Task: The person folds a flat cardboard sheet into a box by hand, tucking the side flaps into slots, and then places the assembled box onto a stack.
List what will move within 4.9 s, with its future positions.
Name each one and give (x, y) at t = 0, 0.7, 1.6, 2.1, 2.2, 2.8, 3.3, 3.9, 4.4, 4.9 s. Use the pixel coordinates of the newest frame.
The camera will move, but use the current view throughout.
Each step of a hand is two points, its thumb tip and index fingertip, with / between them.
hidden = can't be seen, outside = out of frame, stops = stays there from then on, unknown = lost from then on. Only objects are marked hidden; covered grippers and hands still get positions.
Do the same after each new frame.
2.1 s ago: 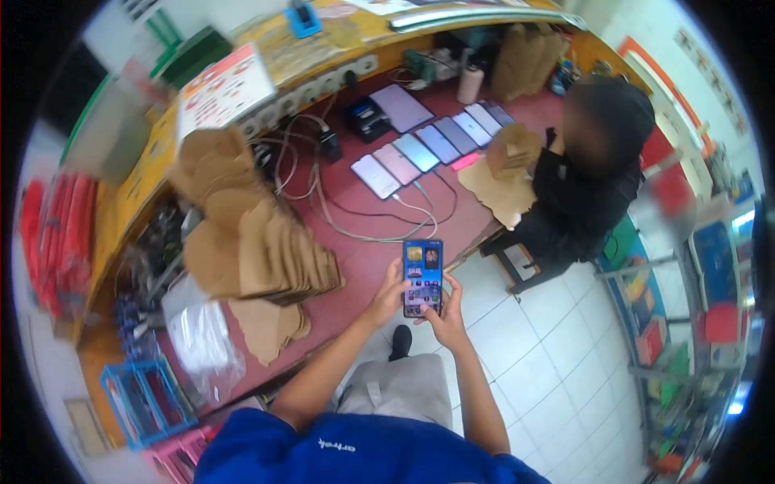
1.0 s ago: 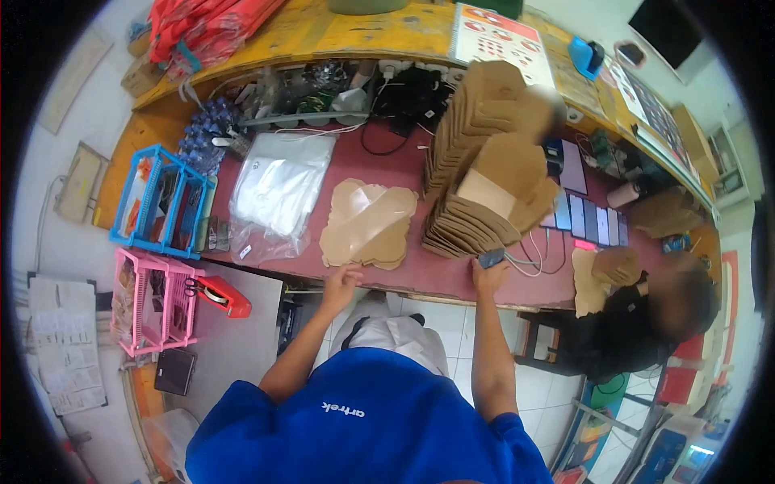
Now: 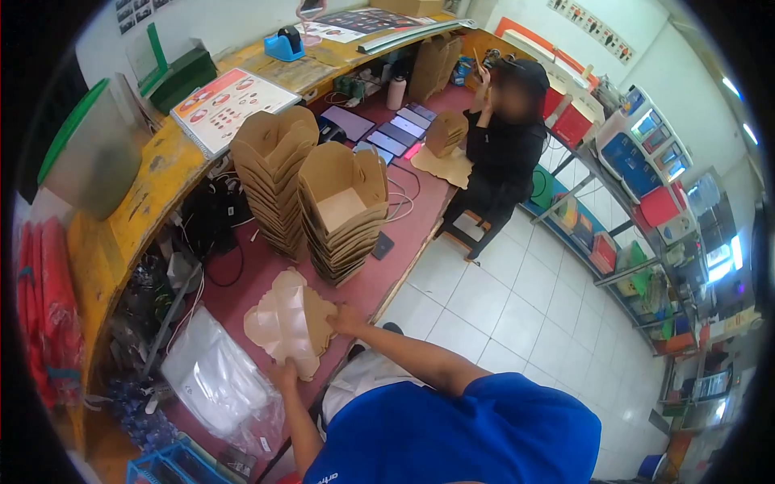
stack of flat cardboard sheets: (291, 323) (294, 334) (284, 343) (289, 347) (288, 343) (294, 336) (294, 335) (290, 336) hidden hidden
left hand: (289, 352)/(272, 352) (279, 364)/(268, 362) (262, 365)/(258, 351) (260, 360)/(257, 346) (260, 356)/(258, 343) (264, 344)/(256, 331) (278, 361)/(267, 354) (265, 360)/(257, 357) (262, 359)/(261, 349) (218, 388)/(228, 362)
right hand: (323, 314)/(333, 302) (323, 327)/(324, 314) (314, 338)/(308, 321) (300, 324)/(296, 313) (299, 323)/(295, 312) (316, 314)/(318, 300) (318, 322)/(319, 305) (315, 321)/(313, 307) (325, 325)/(323, 317) (324, 302)/(319, 293)

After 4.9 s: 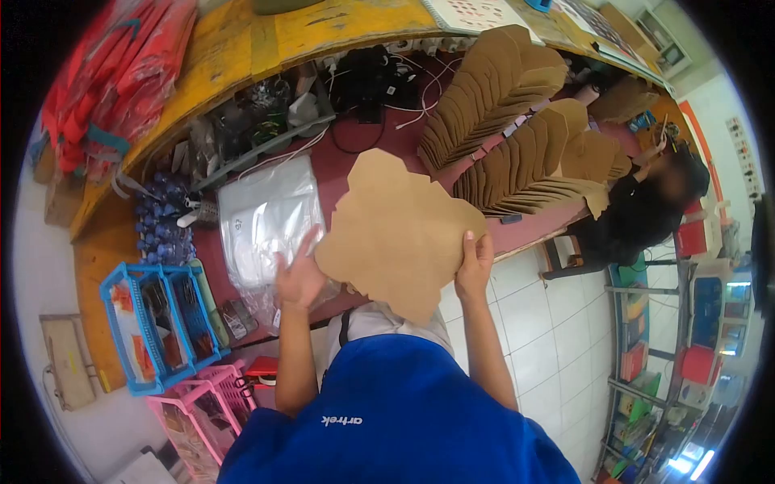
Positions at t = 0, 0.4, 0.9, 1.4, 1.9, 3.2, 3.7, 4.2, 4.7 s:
brown cardboard box blank: (397, 236) (411, 239) (377, 241) (370, 245) (390, 245) (494, 315) (527, 316) (513, 312) (529, 314)
left hand: (293, 243)/(321, 224) (367, 238)/(365, 213) (340, 264)/(359, 225) (353, 256)/(376, 237) (378, 267)/(391, 241) (468, 298)/(450, 266) (519, 329)/(522, 322) (499, 309)/(493, 295) (521, 312)/(517, 301)
right hand: (469, 229)/(466, 218) (469, 233)/(478, 209) (421, 290)/(397, 266) (430, 285)/(413, 263) (432, 298)/(421, 266) (534, 301)/(522, 284) (545, 288)/(548, 270) (552, 310)/(550, 302) (539, 309)/(539, 305)

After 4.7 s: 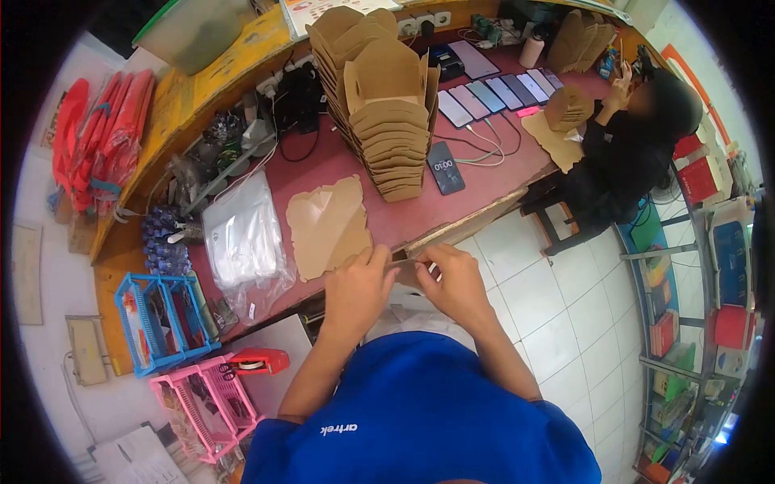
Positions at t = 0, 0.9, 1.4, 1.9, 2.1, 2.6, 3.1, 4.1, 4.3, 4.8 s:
brown cardboard box blank: (406, 270) (401, 308) (433, 329) (499, 367) (514, 383) (520, 382) (561, 298) (539, 261) (551, 261) (550, 254)
left hand: (393, 268)/(385, 256) (389, 258)/(391, 256) (416, 267)/(419, 263) (525, 302)/(523, 301) (556, 328)/(554, 330) (566, 333)/(570, 336) (504, 255)/(514, 257) (513, 272)/(532, 263) (516, 278)/(534, 267) (520, 293)/(528, 281)
right hand: (419, 264)/(421, 259) (406, 260)/(411, 252) (433, 273)/(436, 269) (539, 331)/(540, 327) (558, 347)/(559, 345) (566, 348)/(566, 344) (562, 333)/(567, 331) (545, 311)/(546, 313) (550, 315)/(551, 317) (551, 308)/(554, 311)

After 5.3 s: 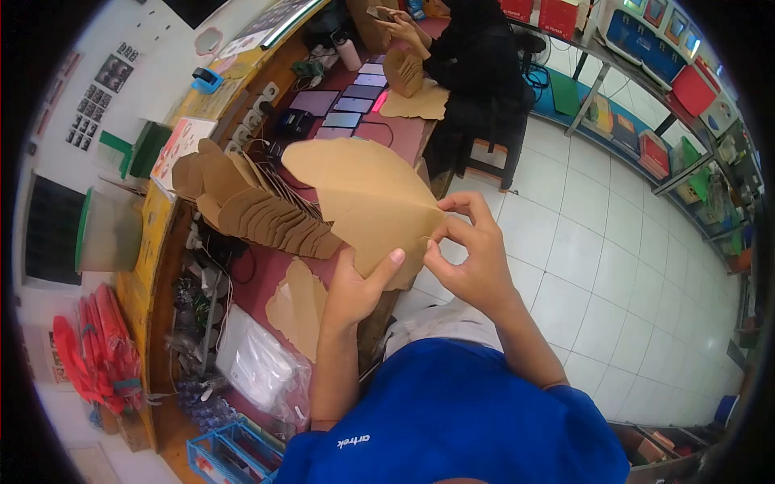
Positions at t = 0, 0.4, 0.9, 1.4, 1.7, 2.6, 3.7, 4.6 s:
brown cardboard box blank: (373, 206) (359, 208) (343, 213) (380, 219) (368, 223) (364, 227) (381, 282) (373, 279)
left hand: (399, 247)/(400, 227) (385, 246)/(388, 225) (388, 258)/(382, 231) (399, 274)/(408, 256) (376, 251)/(377, 223) (369, 254)/(372, 225) (392, 309)/(395, 290) (392, 308)/(397, 292)
right hand: (433, 241)/(439, 237) (426, 247)/(432, 239) (424, 249)/(429, 241) (424, 253)/(428, 247) (412, 239)/(414, 237) (409, 247)/(414, 238) (404, 292)/(415, 271) (402, 301)/(411, 287)

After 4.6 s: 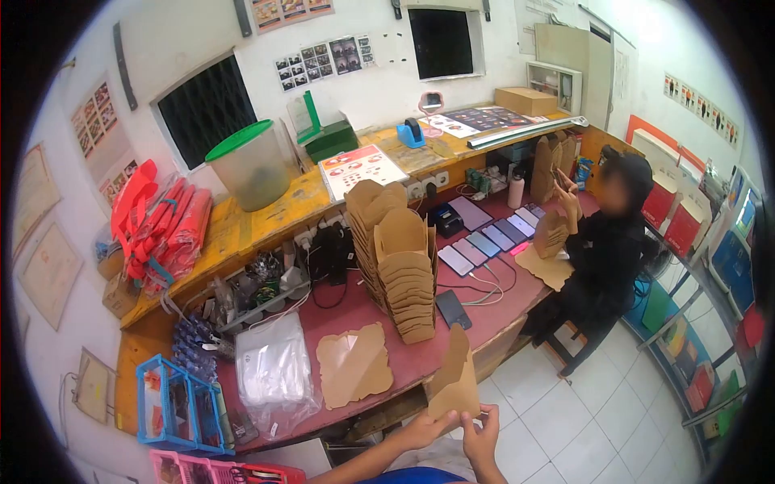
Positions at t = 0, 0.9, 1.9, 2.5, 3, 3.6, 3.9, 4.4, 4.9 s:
brown cardboard box blank: (453, 382) (447, 391) (456, 413) (455, 401) (451, 395) (448, 398) (445, 402) (442, 414) (446, 408)
left hand: (454, 411)/(462, 403) (439, 417)/(444, 401) (453, 412)/(454, 405) (452, 403)/(453, 398) (449, 391)/(445, 387) (446, 391)/(445, 390) (452, 403)/(446, 399) (453, 402)/(446, 395) (451, 389)/(450, 383)
right hand: (462, 412)/(475, 405) (480, 384)/(480, 371) (470, 401)/(474, 399) (466, 395)/(465, 393) (465, 383)/(466, 381) (460, 385)/(462, 386) (460, 387)/(463, 385) (459, 386)/(461, 385) (456, 382)/(462, 364)

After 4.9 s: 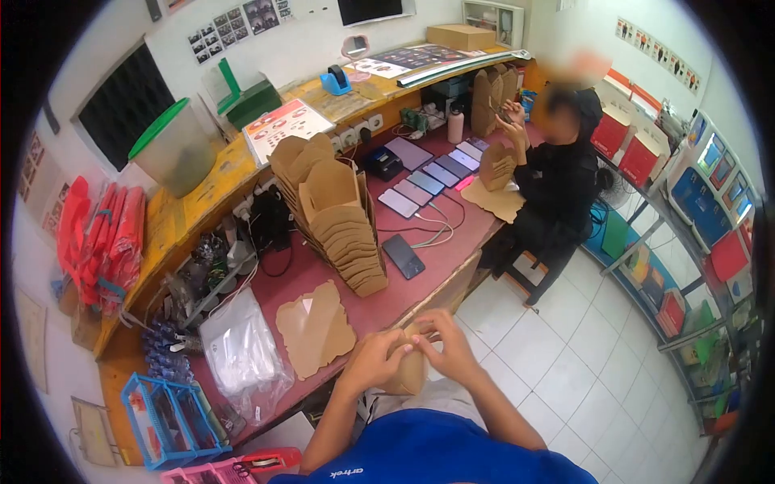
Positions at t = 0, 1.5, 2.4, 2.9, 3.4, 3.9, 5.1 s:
brown cardboard box blank: (409, 365) (425, 345) (402, 338) (405, 337) (402, 337) (397, 339) (415, 364)
left hand: (409, 345)/(408, 338) (424, 308)/(424, 306) (394, 325)/(404, 317) (395, 317)/(408, 308) (393, 320)/(405, 310) (392, 319)/(404, 312) (420, 362)/(427, 353)
right hand: (413, 337)/(416, 317) (438, 313)/(440, 310) (434, 309)/(431, 303) (439, 323)/(422, 310) (436, 325)/(422, 308) (434, 333)/(419, 315) (435, 356)/(434, 345)

